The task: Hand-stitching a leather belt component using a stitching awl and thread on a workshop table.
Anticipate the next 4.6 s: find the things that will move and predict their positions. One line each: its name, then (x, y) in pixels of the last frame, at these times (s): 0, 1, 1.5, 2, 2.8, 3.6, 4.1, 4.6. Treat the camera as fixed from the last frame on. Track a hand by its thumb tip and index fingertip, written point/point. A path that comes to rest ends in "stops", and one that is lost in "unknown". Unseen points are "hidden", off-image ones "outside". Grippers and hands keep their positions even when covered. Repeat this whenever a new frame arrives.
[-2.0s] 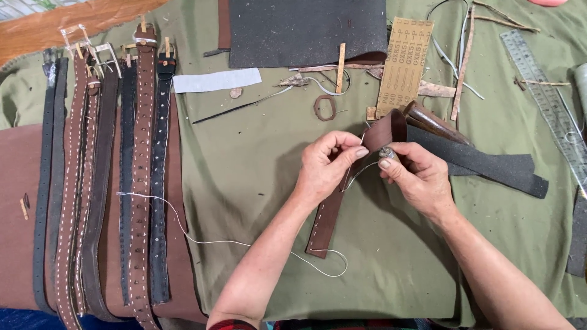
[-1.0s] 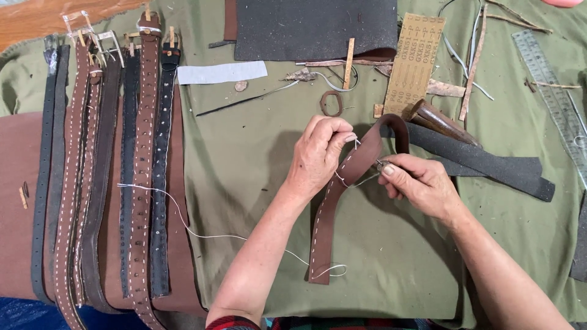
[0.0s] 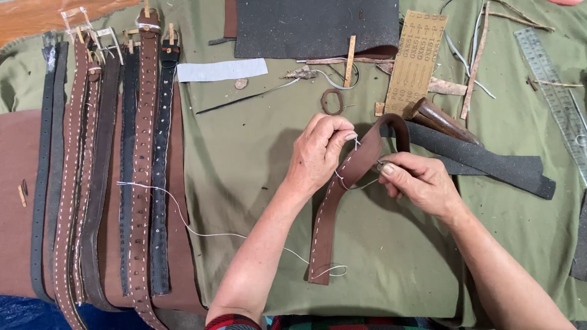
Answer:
wooden-handled stitching awl: (385, 169) (391, 163) (391, 178) (395, 181) (386, 170) (387, 168) (384, 169) (382, 172)
white stitching thread: (341, 179) (343, 186) (341, 189) (338, 199) (332, 203) (328, 197) stops
left hand: (351, 130)/(349, 128) (356, 134)/(356, 134) (353, 132)/(352, 130) (363, 142)/(362, 139) (360, 147)/(355, 145) (341, 132)/(337, 131) (346, 144)/(347, 132) (338, 132)/(337, 138)
right hand: (383, 167)/(376, 178) (383, 165)/(385, 156) (392, 163)/(377, 166) (403, 163)/(378, 163) (388, 171)/(377, 160) (380, 179)/(382, 161) (380, 180)/(379, 166) (380, 178)/(378, 165)

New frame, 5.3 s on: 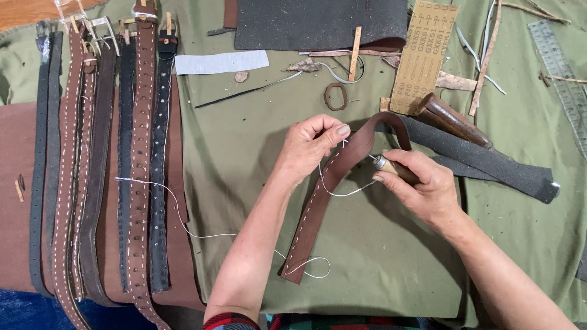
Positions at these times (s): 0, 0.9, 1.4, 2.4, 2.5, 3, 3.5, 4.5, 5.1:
brown leather belt strap with white stitching: (352, 156) (350, 158) (355, 151) (359, 151) (360, 149) (365, 153) (367, 155) (377, 158) (372, 158)
white stitching thread: (327, 191) (327, 193) (334, 189) (330, 200) (332, 201) (340, 201) (342, 201) (349, 176) (348, 181)
left hand: (348, 128)/(344, 134) (343, 128)/(342, 133) (353, 128)/(351, 128) (355, 135)/(359, 130) (356, 134)/(360, 129) (363, 136)/(364, 132) (364, 136)/(364, 131) (335, 127)/(338, 130) (361, 137)/(361, 125)
right hand: (378, 176)/(385, 155) (378, 181)/(383, 159) (383, 171)/(393, 150) (386, 169)/(391, 153) (384, 169)/(386, 156) (389, 165)/(380, 162) (384, 167)/(376, 165) (397, 165)/(388, 175) (385, 167)/(379, 181)

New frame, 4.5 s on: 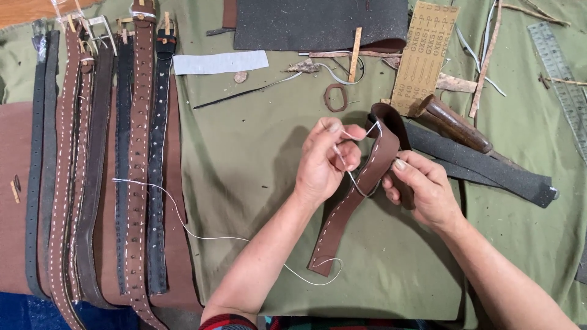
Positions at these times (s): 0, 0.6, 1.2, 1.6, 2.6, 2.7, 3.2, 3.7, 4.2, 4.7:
brown leather belt strap with white stitching: (379, 158) (374, 158) (375, 158) (369, 159) (364, 167) (364, 167) (377, 160) (367, 163) (355, 171) (377, 165)
wooden-handled stitching awl: (399, 171) (393, 166) (393, 165) (388, 167) (384, 176) (385, 177) (396, 166) (388, 168) (377, 180) (395, 174)
white stitching thread: (350, 176) (349, 181) (349, 176) (342, 174) (338, 178) (338, 178) (348, 174) (345, 188) (335, 197) (343, 191)
left hand: (336, 127)/(339, 130) (363, 137)/(362, 125) (352, 134)/(354, 132) (346, 127)/(349, 127) (342, 124)/(345, 126) (344, 126)/(346, 129) (343, 132)/(345, 134) (357, 144)/(360, 145) (352, 143)/(355, 144) (350, 146)/(349, 147)
right hand: (399, 165)/(389, 175) (387, 167)/(380, 180) (389, 166)/(380, 177) (383, 171)/(379, 175) (379, 181)/(372, 181) (381, 181)/(373, 179) (391, 169)/(383, 169) (383, 172)/(377, 172) (369, 182)/(367, 176) (390, 175)/(383, 172)

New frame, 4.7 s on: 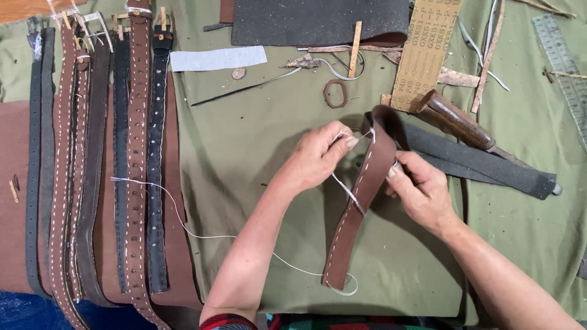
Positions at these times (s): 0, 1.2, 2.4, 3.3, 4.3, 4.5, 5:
white stitching thread: (344, 186) (344, 190) (368, 131) (370, 133) (365, 139) stops
left hand: (350, 141)/(350, 142) (343, 122)/(349, 116) (365, 142)/(369, 145) (365, 140)/(357, 111) (355, 130)/(361, 120) (354, 130)/(359, 123) (351, 129)/(360, 115)
right hand: (391, 170)/(384, 167) (384, 165)/(382, 160) (386, 168)/(384, 160) (387, 168)/(379, 170) (384, 172)/(378, 183) stops

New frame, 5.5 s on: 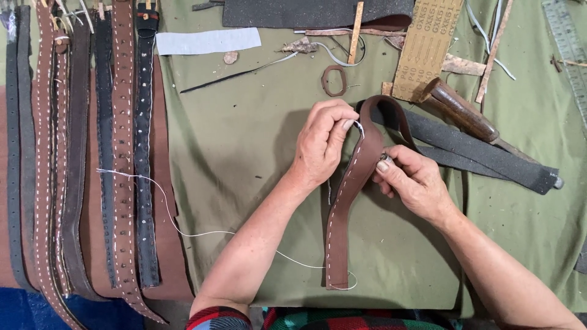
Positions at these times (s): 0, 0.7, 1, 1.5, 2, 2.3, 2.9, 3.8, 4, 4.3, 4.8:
white stitching thread: (360, 127) (360, 130) (361, 129) (360, 130) (367, 122) (367, 124) (353, 140) (356, 140) (364, 127) stops
left hand: (348, 119)/(356, 112) (347, 119)/(356, 111) (351, 124)/(357, 115) (351, 121)/(355, 113) (356, 125)/(358, 122) (356, 128)/(361, 125) (353, 130)/(356, 128) (350, 129)/(353, 133) (357, 132)/(361, 129) (358, 131)/(363, 128) (363, 133)/(364, 126)
right hand: (380, 163)/(375, 173) (379, 164)/(376, 173) (382, 164)/(379, 172) (381, 166)/(376, 169) (387, 159)/(381, 164) (383, 160)/(380, 163) (374, 169)/(376, 161) (378, 171)/(376, 164) (381, 165)/(381, 160) (380, 164)/(384, 156) (379, 165)/(386, 154)

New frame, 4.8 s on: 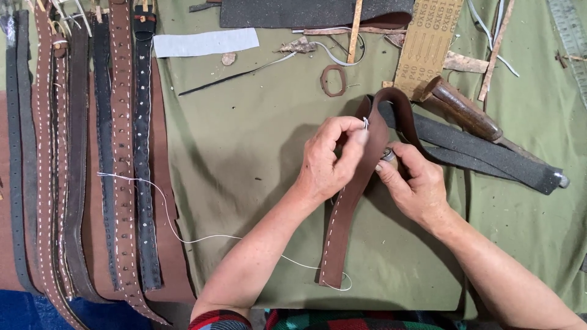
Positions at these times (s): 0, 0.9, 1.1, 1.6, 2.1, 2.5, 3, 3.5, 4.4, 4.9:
brown leather belt strap with white stitching: (373, 148) (365, 139) (365, 138) (372, 136) (371, 144) (371, 144) (371, 145) (370, 149) stops
wooden-handled stitching awl: (389, 156) (380, 162) (383, 163) (384, 167) (385, 164) (386, 162) (386, 162) (388, 166) stops
white stitching thread: (366, 123) (354, 123) (354, 122) (361, 129) (361, 128) (363, 128) (365, 128) (364, 132) (364, 134) (366, 138)
left hand: (362, 131)/(363, 125) (356, 130)/(349, 129) (355, 128)/(347, 128) (367, 142)/(354, 117) (361, 139)/(351, 115) (359, 135)/(356, 124) (361, 137)/(361, 118) (359, 133)/(362, 124) (360, 138)/(353, 117) (363, 141)/(368, 129)
right hand: (380, 163)/(386, 152) (380, 168)/(370, 163) (378, 172)/(376, 156) (388, 167)/(374, 165) (385, 168)/(375, 165) (385, 169)/(376, 164) (386, 168)/(377, 162) (386, 169)/(376, 169) (391, 172)/(381, 176) (391, 171)/(381, 177)

